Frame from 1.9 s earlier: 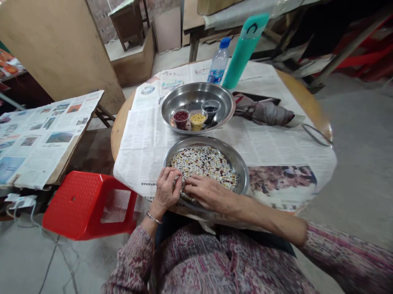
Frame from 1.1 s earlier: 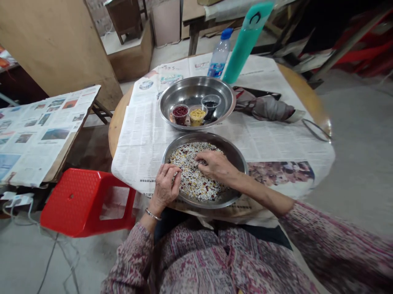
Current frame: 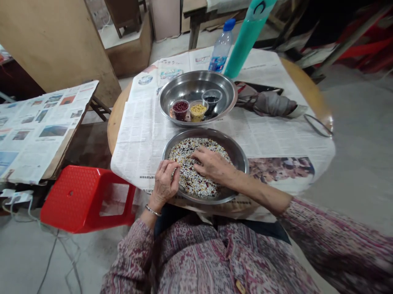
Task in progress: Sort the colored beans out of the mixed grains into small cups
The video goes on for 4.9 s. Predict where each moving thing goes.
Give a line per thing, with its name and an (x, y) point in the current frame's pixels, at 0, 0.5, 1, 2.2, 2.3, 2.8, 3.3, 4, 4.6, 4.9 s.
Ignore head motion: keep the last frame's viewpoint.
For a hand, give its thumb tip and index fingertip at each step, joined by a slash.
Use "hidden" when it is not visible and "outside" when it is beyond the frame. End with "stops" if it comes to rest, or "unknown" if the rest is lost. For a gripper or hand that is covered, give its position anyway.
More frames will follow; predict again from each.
left hand: (179, 169)/(182, 168) (178, 170)/(182, 169) (178, 169)/(182, 169) (179, 170)/(181, 163) (187, 177)/(187, 162) (192, 164)/(201, 158) (198, 153)/(203, 143) (188, 159)/(186, 148) (219, 150)/(204, 140) (231, 177)/(232, 170)
right hand: (195, 162)/(191, 160) (200, 188)/(193, 193) (194, 172)/(185, 163) (209, 171)/(206, 174) (212, 178)/(207, 171) (205, 163)/(196, 160) (209, 151)/(204, 147) (224, 174)/(218, 173) (232, 173)/(229, 156) (234, 173)/(241, 150)

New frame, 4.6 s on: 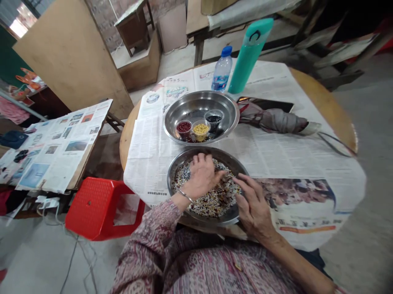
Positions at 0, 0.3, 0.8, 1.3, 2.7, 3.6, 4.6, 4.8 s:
left hand: (224, 169)/(210, 158) (237, 197)/(238, 190) (204, 211)/(198, 209) (211, 184)/(207, 168) (211, 169)/(217, 165) (193, 190)/(192, 187) (188, 186)/(193, 186) (180, 187)/(187, 185)
right hand: (237, 195)/(232, 178) (238, 195)/(243, 174) (236, 194)/(237, 174) stops

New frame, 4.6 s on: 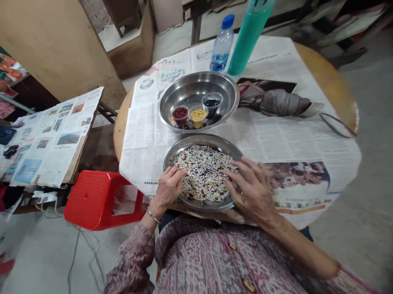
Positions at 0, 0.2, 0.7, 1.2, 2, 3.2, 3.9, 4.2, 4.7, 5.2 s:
left hand: (184, 174)/(189, 174) (176, 176)/(183, 174) (177, 175)/(178, 179) (178, 175)/(178, 179) (178, 175)/(179, 179) (189, 178)/(186, 171) (220, 181)/(221, 162) (231, 178)/(235, 168) (194, 176)/(192, 167) (219, 175)/(223, 171)
right hand: (226, 179)/(222, 171) (220, 190)/(224, 196) (183, 188)/(176, 177) (205, 155)/(201, 149) (197, 164)/(194, 155) (220, 184)/(219, 187) (234, 180)/(232, 162) (234, 180)/(236, 160) (234, 179)/(233, 160) (233, 179)/(232, 161)

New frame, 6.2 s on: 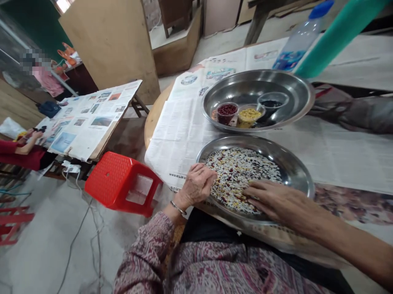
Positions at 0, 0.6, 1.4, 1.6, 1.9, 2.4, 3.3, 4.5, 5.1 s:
right hand: (247, 199)/(246, 198) (236, 186)/(228, 184) (223, 184)/(216, 181) (248, 168)/(242, 164) (243, 195)/(237, 189) (217, 163)/(214, 157) (226, 197)/(218, 193) unknown

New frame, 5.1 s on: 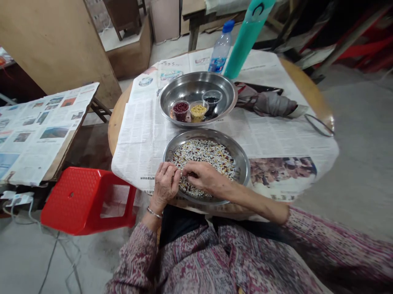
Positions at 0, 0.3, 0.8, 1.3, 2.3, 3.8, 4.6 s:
right hand: (188, 177)/(183, 180) (188, 174)/(186, 177) (188, 178)/(184, 177) (200, 151)/(194, 153) (200, 165)/(193, 164) (209, 162)/(201, 163) (192, 181)/(186, 184)

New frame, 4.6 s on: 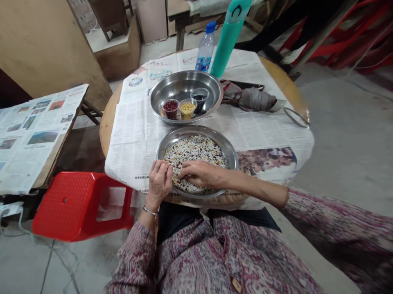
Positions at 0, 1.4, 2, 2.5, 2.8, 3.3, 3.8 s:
pinch of red beans: hidden hidden hidden hidden (193, 157) (172, 106) hidden
right hand: (185, 178)/(180, 181) (192, 160)/(189, 158) (197, 151)/(191, 152) (194, 156)/(191, 158) (196, 156)/(194, 159) (173, 105)/(170, 108) (165, 107)/(163, 111)

